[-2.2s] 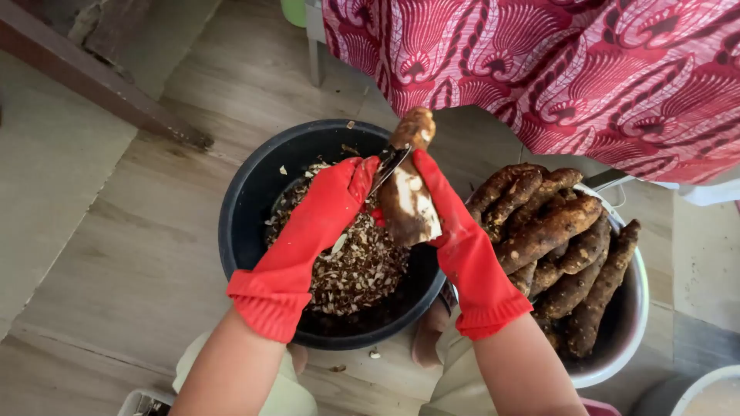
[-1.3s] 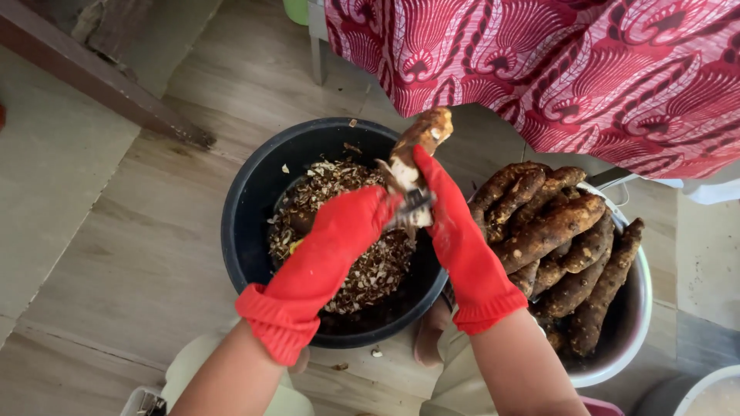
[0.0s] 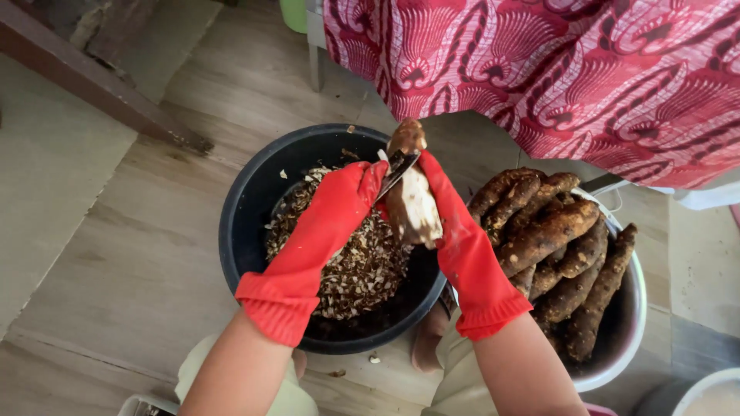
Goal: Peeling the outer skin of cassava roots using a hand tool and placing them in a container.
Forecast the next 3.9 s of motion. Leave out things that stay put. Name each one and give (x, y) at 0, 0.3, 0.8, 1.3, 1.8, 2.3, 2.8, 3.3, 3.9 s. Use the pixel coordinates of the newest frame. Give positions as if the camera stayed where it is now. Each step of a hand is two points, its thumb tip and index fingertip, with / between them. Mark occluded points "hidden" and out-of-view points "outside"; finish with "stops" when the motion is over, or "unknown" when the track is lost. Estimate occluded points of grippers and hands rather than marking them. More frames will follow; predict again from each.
curved, partly peeled cassava root: (410, 185) (416, 175) (426, 171) (401, 185) (413, 173) (422, 176) (426, 177) (416, 167) (423, 168)
metal peeler with yellow handle: (394, 172) (403, 210) (376, 170) (394, 168) (399, 194) (418, 228) (416, 240) (406, 215) (407, 223)
left hand: (381, 167)/(382, 178) (401, 205)/(397, 217) (368, 178)/(367, 186) (378, 164)/(374, 175) (386, 194)/(381, 207) (399, 222)/(397, 238) (396, 233)/(389, 239) (383, 210)/(379, 217) (387, 218)/(380, 224)
right hand: (443, 173)/(419, 176) (449, 198)/(433, 202) (435, 148)/(411, 155) (415, 157)/(384, 159) (416, 141)/(383, 145) (417, 132)/(383, 140) (419, 130)/(387, 143) (423, 137)/(395, 153) (442, 147)/(418, 167)

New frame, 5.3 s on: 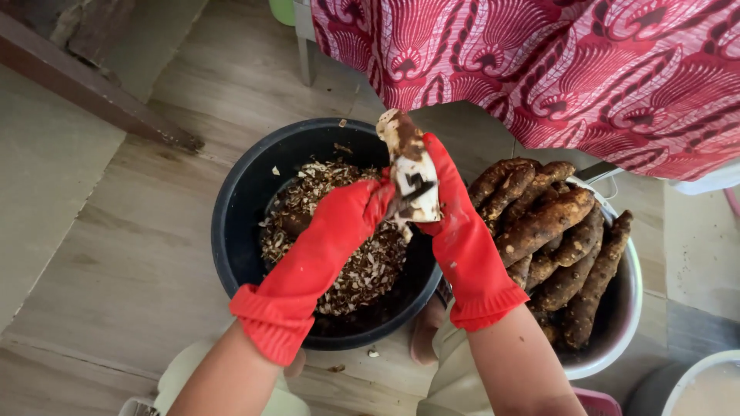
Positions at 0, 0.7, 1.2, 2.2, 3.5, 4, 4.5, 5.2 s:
curved, partly peeled cassava root: (413, 165) (417, 168) (427, 162) (415, 173) (435, 158) (434, 148) (445, 141) (463, 188)
metal peeler with yellow handle: (408, 195) (415, 176) (409, 187) (407, 229) (396, 224) (401, 195) (363, 198) (386, 180)
left hand: (387, 194)/(388, 204) (394, 171)/(396, 188) (387, 188)/(389, 202) (391, 219)/(380, 235) (375, 214)/(369, 216) (385, 185)/(376, 200) (360, 188)/(350, 210) (358, 175)/(361, 189)
right hand: (433, 141)/(395, 152) (454, 125)/(408, 142) (455, 122)/(404, 132) (437, 140)/(404, 155) (447, 133)/(425, 147) (415, 140)/(424, 144) (421, 143)/(435, 141) (455, 210)/(481, 182)

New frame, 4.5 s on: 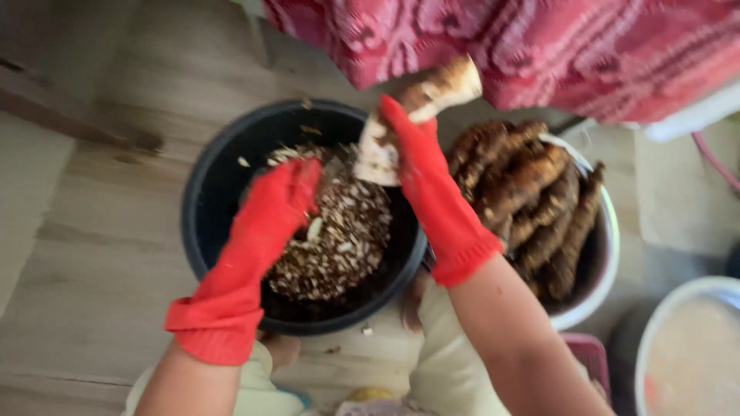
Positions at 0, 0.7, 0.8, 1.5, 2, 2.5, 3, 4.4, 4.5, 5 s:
curved, partly peeled cassava root: (407, 106) (436, 155) (450, 125) (338, 161) (349, 209) (361, 234) (360, 236) (352, 250) stops
metal peeler with yellow handle: (327, 176) (347, 153) (347, 146) (243, 197) (257, 175) (327, 222) (334, 219) (358, 251) (359, 265) (362, 246)
left hand: (322, 165)/(316, 190) (316, 152)/(323, 166) (321, 148)/(326, 162) (246, 163)/(282, 194) (275, 173)/(271, 177) (320, 225)/(322, 240) (332, 221)/(328, 236) (348, 252)/(346, 273) (343, 267)/(341, 283) (355, 245)/(348, 262)
right hand: (382, 111)/(399, 108) (430, 179)/(453, 147) (422, 151)/(463, 126) (477, 154)/(395, 133) (371, 230)/(356, 245) (374, 233)/(357, 252) (377, 234)/(360, 252) (380, 257)/(365, 264) (379, 257)/(362, 265) (384, 244)/(364, 251)

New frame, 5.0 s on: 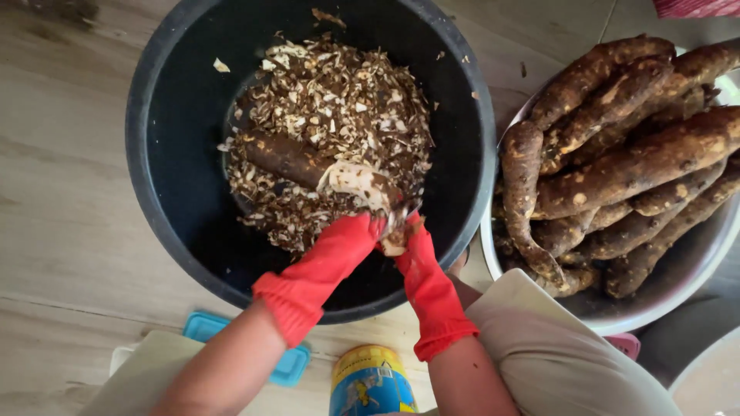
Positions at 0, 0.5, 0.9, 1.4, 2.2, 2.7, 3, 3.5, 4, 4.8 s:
metal peeler with yellow handle: (393, 217) (403, 209) (366, 183) (374, 181) (361, 168) (362, 167) (394, 213) (360, 174) (362, 163) (388, 225)
left hand: (384, 219)/(371, 232) (393, 218)/(386, 241) (372, 186)/(365, 205) (377, 184)/(372, 214) (350, 172)/(349, 198) (353, 174)/(352, 195) (385, 209)/(374, 224) (355, 176)/(354, 209) (354, 166)/(350, 201) (374, 218)/(364, 226)
right hand: (419, 200)/(392, 203) (407, 203)/(397, 193) (431, 227)/(405, 194) (395, 192)/(394, 184) (407, 194)/(396, 187) (396, 201)/(392, 196) (401, 206)/(400, 199) (399, 198)/(396, 194) (398, 200)/(394, 197) (394, 204)/(395, 210)

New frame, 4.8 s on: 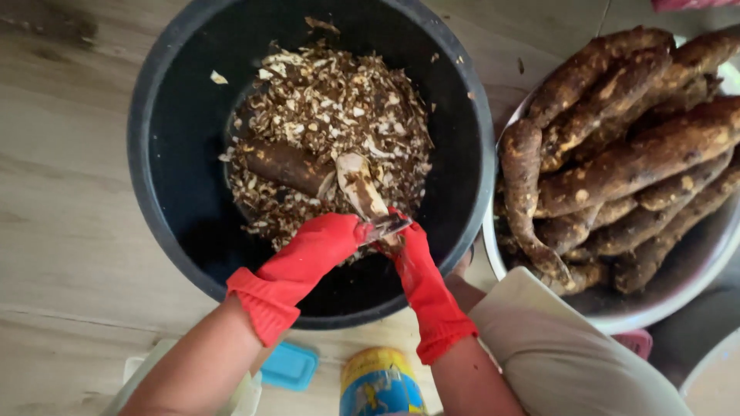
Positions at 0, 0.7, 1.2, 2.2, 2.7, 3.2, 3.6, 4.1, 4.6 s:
curved, partly peeled cassava root: (365, 196) (367, 200) (370, 198) (360, 198) (365, 203) (372, 194) (380, 190) (385, 183) (397, 171)
metal peeler with yellow handle: (383, 229) (381, 212) (384, 231) (373, 217) (357, 196) (372, 208) (362, 168) (396, 190) (397, 162)
left hand: (367, 223)/(359, 231) (366, 225)/(358, 240) (371, 232)/(360, 238) (369, 219)/(357, 238) (352, 199)/(340, 229) (355, 215)/(347, 224) (346, 176)/(344, 189) (384, 195)/(380, 214) (382, 172)/(377, 192)
right hand: (390, 206)/(392, 212) (392, 208)/(389, 210) (394, 208)/(389, 208) (385, 216)/(385, 227) (390, 210)/(382, 214) (397, 208)/(388, 199) (406, 194)/(395, 190) (422, 214)/(422, 208) (430, 181)/(415, 176)

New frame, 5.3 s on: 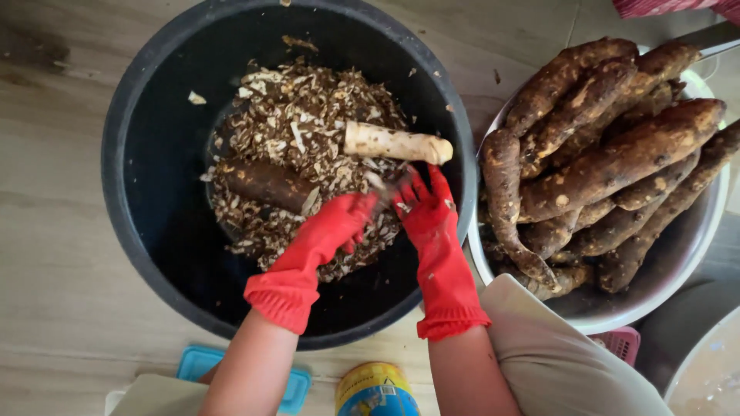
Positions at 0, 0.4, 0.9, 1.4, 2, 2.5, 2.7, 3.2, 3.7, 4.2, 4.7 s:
curved, partly peeled cassava root: (399, 144) (397, 142) (381, 146) (380, 175) (377, 169) (381, 171) (375, 174) (370, 173) (362, 153) (360, 155) (360, 166)
metal peeler with yellow handle: (387, 192) (341, 197) (329, 203) (364, 165) (382, 209) (373, 169) (362, 163) (365, 168) (395, 204) (386, 205) (357, 181)
left hand: (371, 196)/(371, 204) (358, 210)/(333, 205) (340, 222)/(326, 219) (360, 185)/(357, 193) (374, 232)/(368, 231) (363, 196)/(361, 207) (354, 184)/(344, 181) (347, 191)/(339, 187) (379, 229)/(378, 221) (365, 216)/(355, 205) (342, 202)/(333, 198)
right hand: (444, 180)/(432, 166) (451, 150)/(431, 145) (411, 147)/(409, 147) (400, 173)/(392, 168) (401, 165)/(386, 167) (402, 162)/(393, 173) (398, 169)/(384, 180) (397, 173)/(381, 169) (390, 159)/(386, 147) (379, 155)/(367, 149) (386, 166)/(376, 165)

